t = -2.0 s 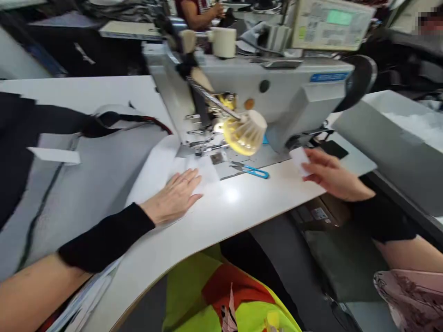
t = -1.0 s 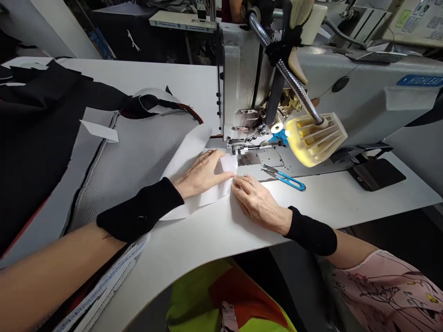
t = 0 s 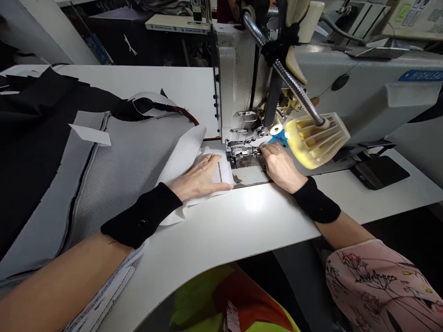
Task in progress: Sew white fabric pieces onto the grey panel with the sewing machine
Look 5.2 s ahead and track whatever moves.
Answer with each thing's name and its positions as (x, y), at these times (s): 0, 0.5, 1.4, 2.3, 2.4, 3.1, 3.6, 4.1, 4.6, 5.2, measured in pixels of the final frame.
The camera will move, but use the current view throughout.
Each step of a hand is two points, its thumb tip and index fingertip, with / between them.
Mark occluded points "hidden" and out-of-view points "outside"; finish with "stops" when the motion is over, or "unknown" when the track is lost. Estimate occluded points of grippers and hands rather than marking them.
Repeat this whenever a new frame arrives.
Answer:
white fabric piece: (192, 160) (189, 161) (193, 161) (193, 157) (193, 158) (195, 158) (195, 157) (195, 156) (197, 154) (195, 149)
small white strip: (226, 170) (223, 169) (228, 169) (229, 167) (229, 167) (231, 169) (232, 167) (231, 168) (231, 164) (227, 156)
grey and black fabric panel: (111, 166) (111, 166) (111, 166) (111, 166) (111, 166) (111, 166) (111, 166) (111, 166) (118, 157) (118, 150)
left hand: (231, 185)/(222, 162) (219, 179)/(218, 168) (230, 179)/(225, 160) (229, 178)/(225, 157) (230, 179)/(226, 157) (232, 181)/(229, 159) (233, 177)/(228, 156) (232, 180)/(230, 158) (232, 172)/(229, 154) (229, 161)/(229, 146)
right hand: (266, 158)/(255, 152) (233, 186)/(229, 189) (238, 189)/(237, 193) (239, 185)/(239, 191) (240, 185)/(240, 193) (243, 188)/(240, 195) (243, 182)/(242, 192) (242, 188)/(241, 199) (241, 185)/(238, 193) (234, 178)/(233, 182)

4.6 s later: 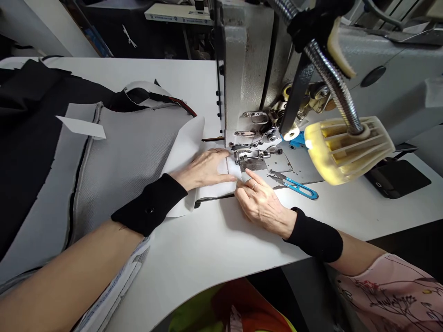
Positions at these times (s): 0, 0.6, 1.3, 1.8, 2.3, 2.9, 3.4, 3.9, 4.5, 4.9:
white fabric piece: (197, 157) (195, 151) (195, 148) (197, 148) (188, 138) (211, 174) (205, 175) (205, 170) (202, 162) (203, 155)
small white strip: (235, 169) (230, 159) (230, 158) (232, 162) (232, 175) (234, 206) (239, 200) (238, 201) (237, 188) (237, 180)
blue thread snips: (296, 186) (296, 186) (296, 186) (293, 185) (291, 184) (323, 181) stops
grey and black fabric panel: (111, 161) (110, 153) (111, 154) (104, 154) (100, 157) (116, 159) stops
left hand: (236, 177)/(232, 156) (232, 165)/(233, 147) (231, 165)/(233, 145) (234, 172)/(231, 157) (205, 165)/(209, 172) (221, 217)/(222, 211) (235, 180)/(230, 184) (238, 174)/(232, 173) (215, 178)/(233, 171) (219, 167)/(234, 163)
right hand: (245, 193)/(242, 202) (238, 185)/(237, 188) (238, 185)/(238, 188) (274, 161)/(268, 160) (296, 187)/(293, 181) (239, 215)/(241, 215) (220, 216)/(223, 220) (248, 203)/(239, 201) (243, 190)/(240, 188) (244, 182)/(242, 183)

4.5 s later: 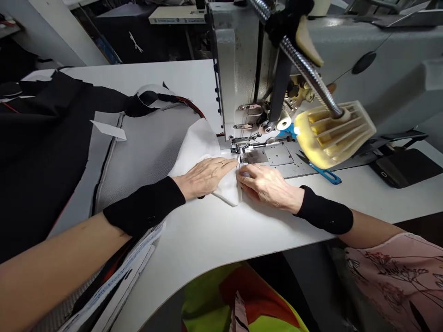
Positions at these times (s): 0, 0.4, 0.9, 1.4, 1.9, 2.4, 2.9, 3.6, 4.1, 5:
white fabric piece: (206, 157) (206, 150) (205, 149) (205, 149) (205, 148) (205, 149) (201, 157) (201, 159) (201, 154) (201, 147)
small white strip: (239, 180) (239, 173) (240, 172) (240, 173) (239, 171) (240, 170) (241, 172) (243, 169) (241, 166) (237, 160)
left hand: (218, 171)/(235, 164) (221, 161)/(236, 157) (219, 161)/(234, 161) (221, 162)/(236, 161) (221, 164)/(235, 162) (224, 162)/(237, 160) (221, 181)/(240, 181) (222, 193)/(245, 189) (215, 180)/(243, 180) (209, 173)/(238, 166)
right hand: (244, 182)/(242, 181) (245, 174)/(244, 176) (248, 175)/(246, 179) (247, 174)/(245, 178) (246, 175)/(244, 177) (245, 171)/(243, 175) (247, 174)/(244, 176) (248, 186)/(248, 179) (258, 171)/(243, 163) (258, 161)/(248, 162)

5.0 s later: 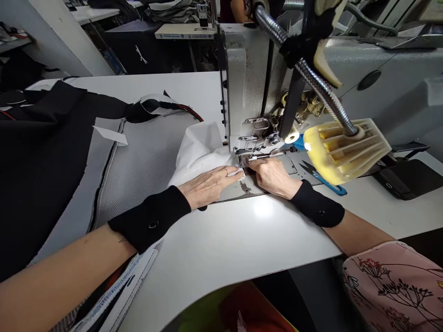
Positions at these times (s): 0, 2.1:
white fabric piece: (204, 157) (200, 167)
blue thread snips: (327, 182) (272, 203)
grey and black fabric panel: (128, 166) (90, 183)
left hand: (211, 184)/(242, 176) (209, 178)/(207, 159)
right hand: (262, 172)/(252, 172) (264, 193)/(272, 207)

